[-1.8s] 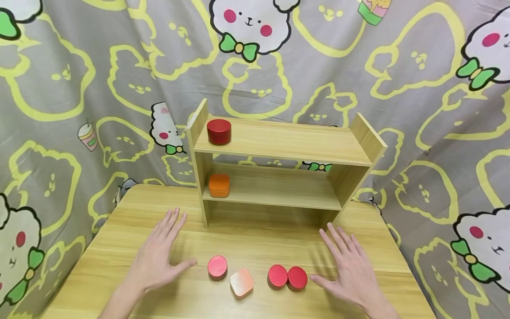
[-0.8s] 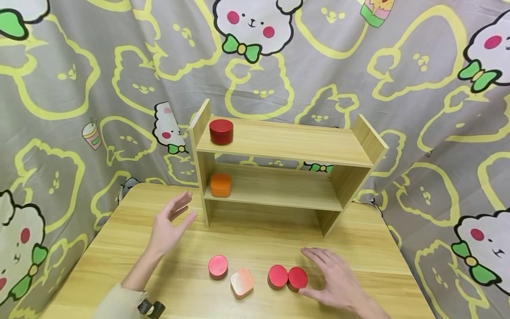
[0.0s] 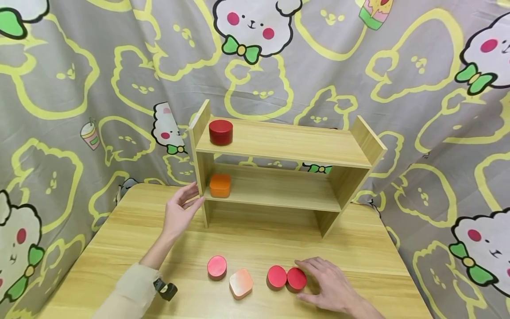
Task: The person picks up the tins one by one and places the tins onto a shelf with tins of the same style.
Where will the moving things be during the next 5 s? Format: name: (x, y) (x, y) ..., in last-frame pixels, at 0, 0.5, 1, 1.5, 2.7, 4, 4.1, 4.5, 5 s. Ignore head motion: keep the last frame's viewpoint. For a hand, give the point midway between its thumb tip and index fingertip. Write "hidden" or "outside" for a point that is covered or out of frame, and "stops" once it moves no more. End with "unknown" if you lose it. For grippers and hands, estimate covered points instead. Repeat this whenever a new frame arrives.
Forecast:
round red tin: (296, 279) (296, 279) (296, 279) (298, 278) (297, 251) (285, 206) (283, 203) (275, 184) (266, 165)
right hand: (297, 282) (296, 283) (295, 283) (297, 282) (298, 254) (284, 207) (282, 202) (274, 184) (267, 165)

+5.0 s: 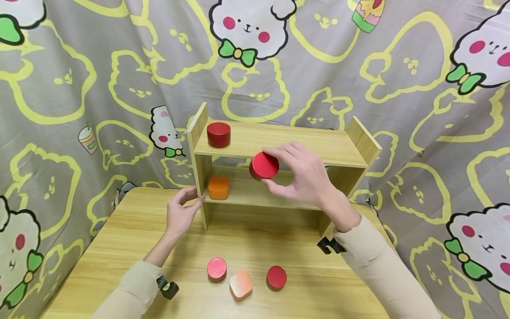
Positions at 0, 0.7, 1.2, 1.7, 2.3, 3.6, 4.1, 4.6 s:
round red tin: (264, 166) (255, 147) (252, 140) (249, 138) stops
right hand: (264, 166) (255, 146) (251, 138) (247, 135) (246, 133) (263, 155) (273, 180) (279, 208)

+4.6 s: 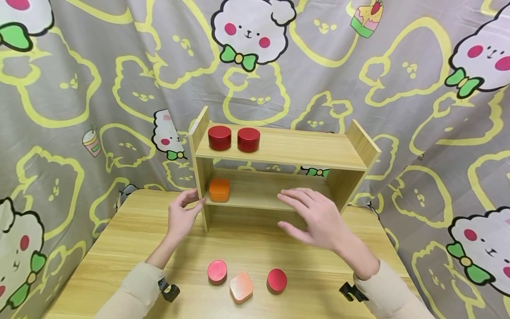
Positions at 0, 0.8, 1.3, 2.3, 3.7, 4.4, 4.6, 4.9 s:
right hand: (278, 210) (283, 243) (281, 258) (280, 275) (275, 283) (275, 282) (276, 280) (276, 276)

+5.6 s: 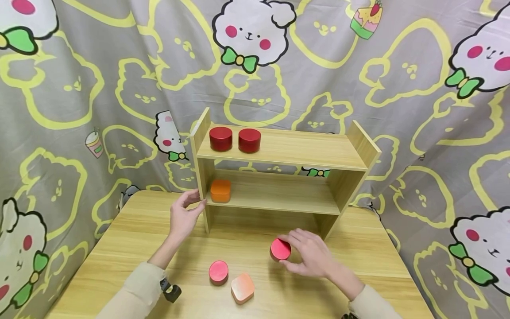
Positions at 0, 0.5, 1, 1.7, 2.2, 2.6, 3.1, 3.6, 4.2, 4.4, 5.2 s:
round red tin: (280, 250) (286, 230) (292, 211) (290, 191) (286, 172) (286, 160) (283, 147) (280, 143) stops
right hand: (280, 252) (285, 231) (291, 212) (291, 190) (287, 171) (286, 159) (283, 145) (280, 140) stops

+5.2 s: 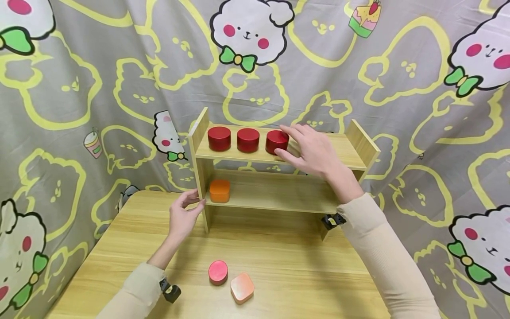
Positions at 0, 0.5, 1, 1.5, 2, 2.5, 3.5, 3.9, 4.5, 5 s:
right hand: (279, 139) (284, 148) (290, 162) (291, 181) (278, 214) (267, 241) (249, 275) (244, 285) (241, 290) (240, 290)

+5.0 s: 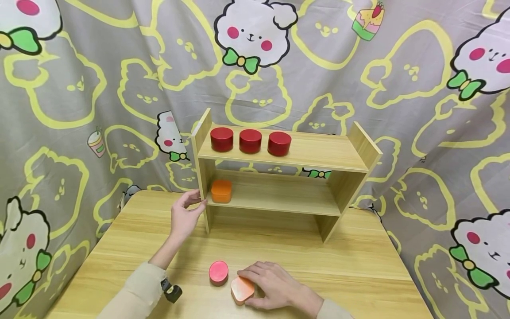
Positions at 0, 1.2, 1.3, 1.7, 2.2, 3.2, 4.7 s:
square orange tin: (242, 289) (249, 285) (250, 284) (253, 277) (255, 265) (258, 236) (250, 202)
right hand: (240, 291) (248, 287) (248, 286) (252, 280) (254, 269) (257, 238) (249, 204)

